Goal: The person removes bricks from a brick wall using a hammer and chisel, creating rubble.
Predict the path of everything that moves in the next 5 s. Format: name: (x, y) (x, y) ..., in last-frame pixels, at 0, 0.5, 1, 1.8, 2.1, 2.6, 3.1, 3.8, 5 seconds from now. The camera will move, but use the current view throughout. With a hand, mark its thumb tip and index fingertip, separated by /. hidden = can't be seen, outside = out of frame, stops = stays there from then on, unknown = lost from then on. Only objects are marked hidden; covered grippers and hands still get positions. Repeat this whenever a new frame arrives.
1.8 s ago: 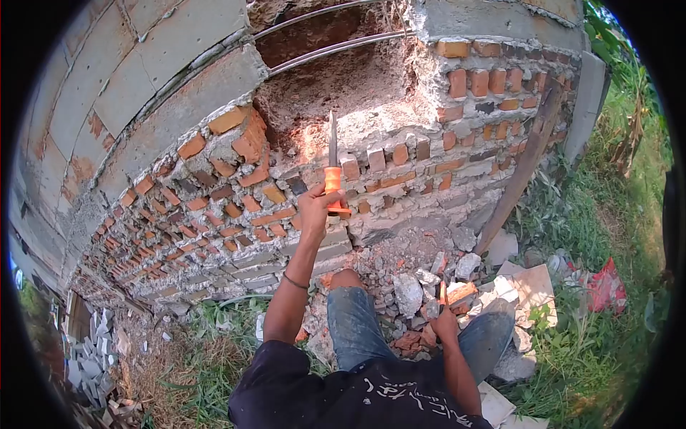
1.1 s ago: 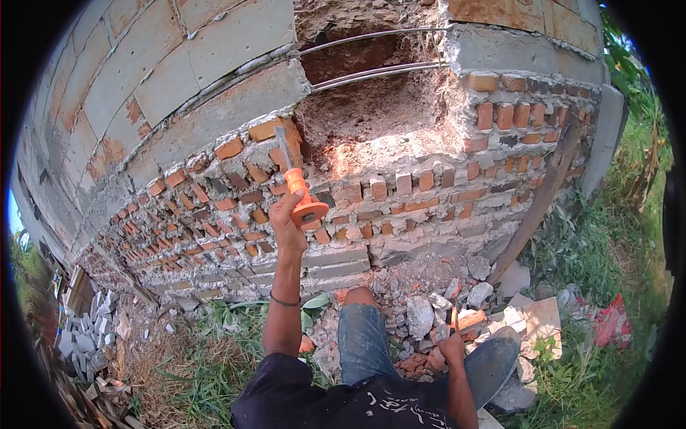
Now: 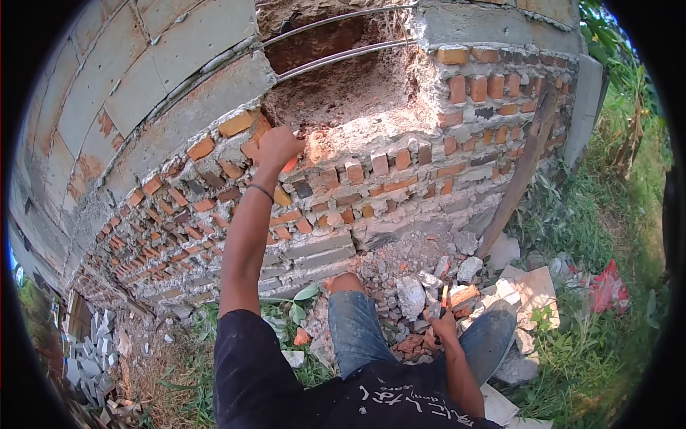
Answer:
chisel with orange grip: (290, 164) (283, 141) (276, 151) (277, 159) (279, 156) (279, 159) (284, 186) (373, 300) (373, 302)
orange and black claw hammer: (445, 296) (444, 296) (444, 296) (440, 292) (446, 292) (441, 294) (445, 295) (285, 112) (221, 26)
left hand: (296, 143)/(285, 142) (279, 135)/(271, 131) (284, 138)/(276, 138) (269, 154)/(270, 159) (274, 154)/(267, 154) (274, 147)/(262, 153) (280, 195)/(276, 186) (368, 301)/(371, 292) (373, 306)/(376, 294)
right hand: (430, 317)/(441, 313) (431, 315)/(441, 312) (430, 313)/(441, 310) (416, 294)/(420, 298) (424, 295)/(428, 299) (418, 296)/(424, 302) (425, 309)/(430, 311) (302, 155)/(323, 161) (229, 88)/(247, 107)

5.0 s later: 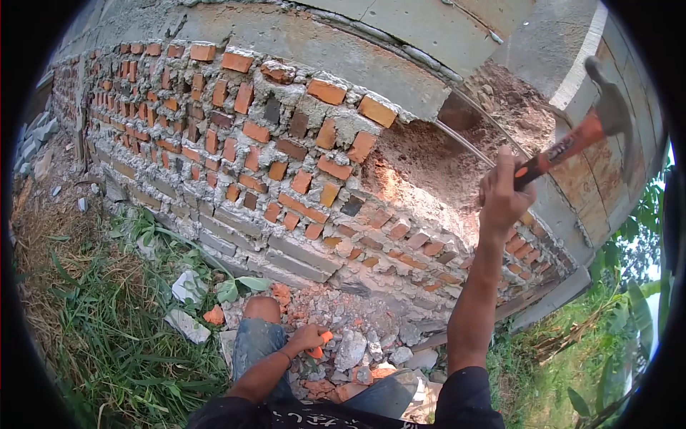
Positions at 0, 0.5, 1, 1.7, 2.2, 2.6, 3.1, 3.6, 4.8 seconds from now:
orange and black claw hammer: (568, 145) (451, 148) (428, 148) (558, 135) (482, 142) (429, 150) (424, 145) (512, 203) (435, 154)
right hand: (508, 147)/(500, 172) (435, 182)/(437, 202) (417, 190)/(420, 203) (502, 139)/(505, 166) (446, 178)/(448, 195) (419, 186)/(421, 196) (413, 187)/(419, 198) (463, 161)/(460, 178) (416, 191)/(418, 200)

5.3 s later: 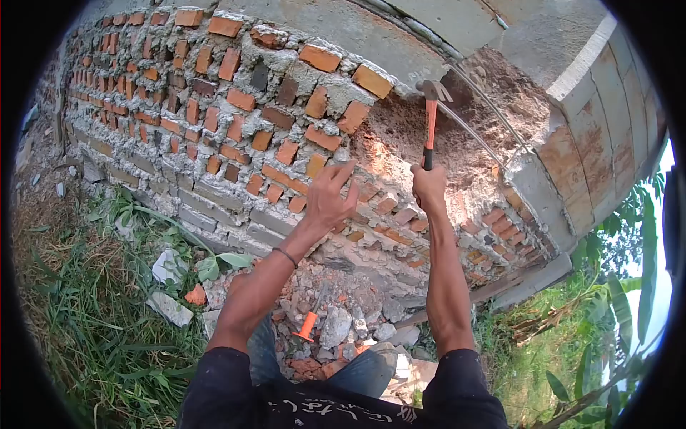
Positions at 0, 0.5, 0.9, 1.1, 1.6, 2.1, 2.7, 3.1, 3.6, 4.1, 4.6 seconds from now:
orange and black claw hammer: (430, 127) (489, 128) (608, 183) (448, 123) (549, 202) (589, 241) (504, 155) (613, 220) (594, 175) (601, 151) (569, 140)
left hand: (355, 183)/(354, 162) (355, 67)/(351, 37) (349, 66)/(349, 46) stops
right hand: (414, 166)/(420, 172) (440, 137)/(445, 150) (594, 192)/(582, 163) (430, 155)/(433, 160) (508, 183)/(499, 157) (566, 226)/(562, 166) (461, 156)/(457, 151) (590, 208)/(574, 158) (574, 175)/(551, 147) (578, 150)/(552, 137) (535, 148)/(513, 142)

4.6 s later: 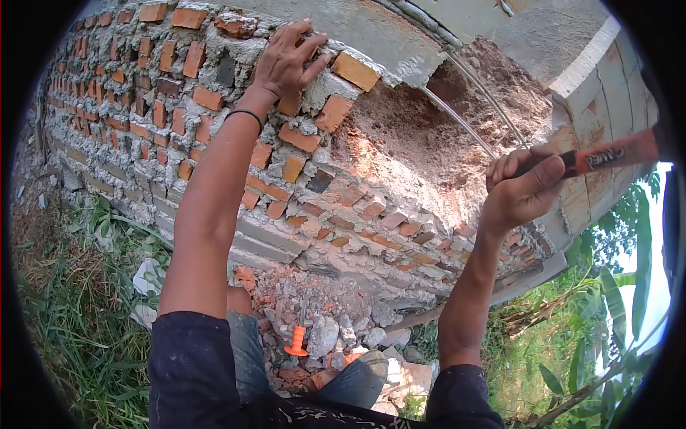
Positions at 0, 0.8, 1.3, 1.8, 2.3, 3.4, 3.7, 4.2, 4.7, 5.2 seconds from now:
orange and black claw hammer: (600, 158) (438, 113) (436, 113) (450, 109) (477, 109) (541, 139) (441, 116) (473, 117) (480, 131) (433, 236)
right hand: (561, 165)/(531, 152) (432, 143)/(429, 159) (427, 151)/(429, 162) (442, 151)/(439, 166) (459, 149)/(450, 163) (489, 156)/(475, 152) (433, 156)/(427, 167) (452, 157)/(450, 167) (463, 172)/(451, 175) (426, 271)/(406, 273)

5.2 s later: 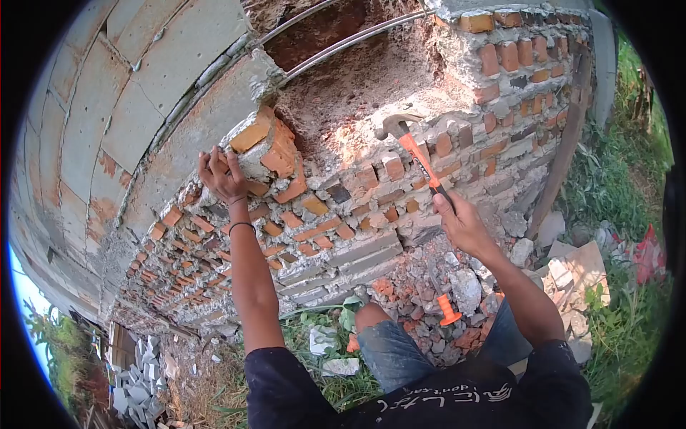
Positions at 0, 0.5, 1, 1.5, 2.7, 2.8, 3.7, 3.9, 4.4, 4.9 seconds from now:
orange and black claw hammer: (420, 158) (436, 294) stops
right hand: (439, 197)/(437, 207) (444, 318)/(447, 310) (442, 313)/(445, 308) (441, 314)/(448, 309) (442, 325)/(444, 306) (442, 325)/(444, 306) (442, 321)/(449, 312) (442, 320)/(449, 311) (442, 319)/(450, 313) (438, 325)/(444, 308)

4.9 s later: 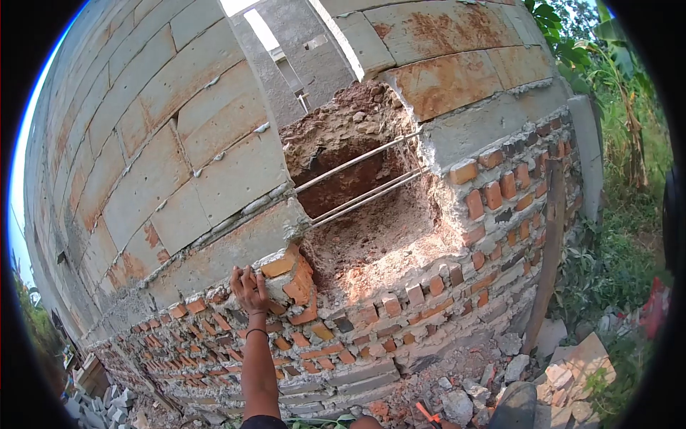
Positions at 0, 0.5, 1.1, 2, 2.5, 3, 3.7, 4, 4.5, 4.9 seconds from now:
orange and black claw hammer: (424, 411) (425, 413) (426, 412) (375, 282) (347, 240) (331, 246) (341, 256) (348, 245) (365, 260) (355, 254)
right hand: outside/(433, 424) outside/(434, 422) outside/(439, 427) (390, 273)/(388, 270) (355, 235)/(361, 237) (337, 252)/(344, 250) (354, 255)/(355, 249) (357, 242)/(363, 242) (376, 255)/(379, 246) (363, 244)/(369, 242)

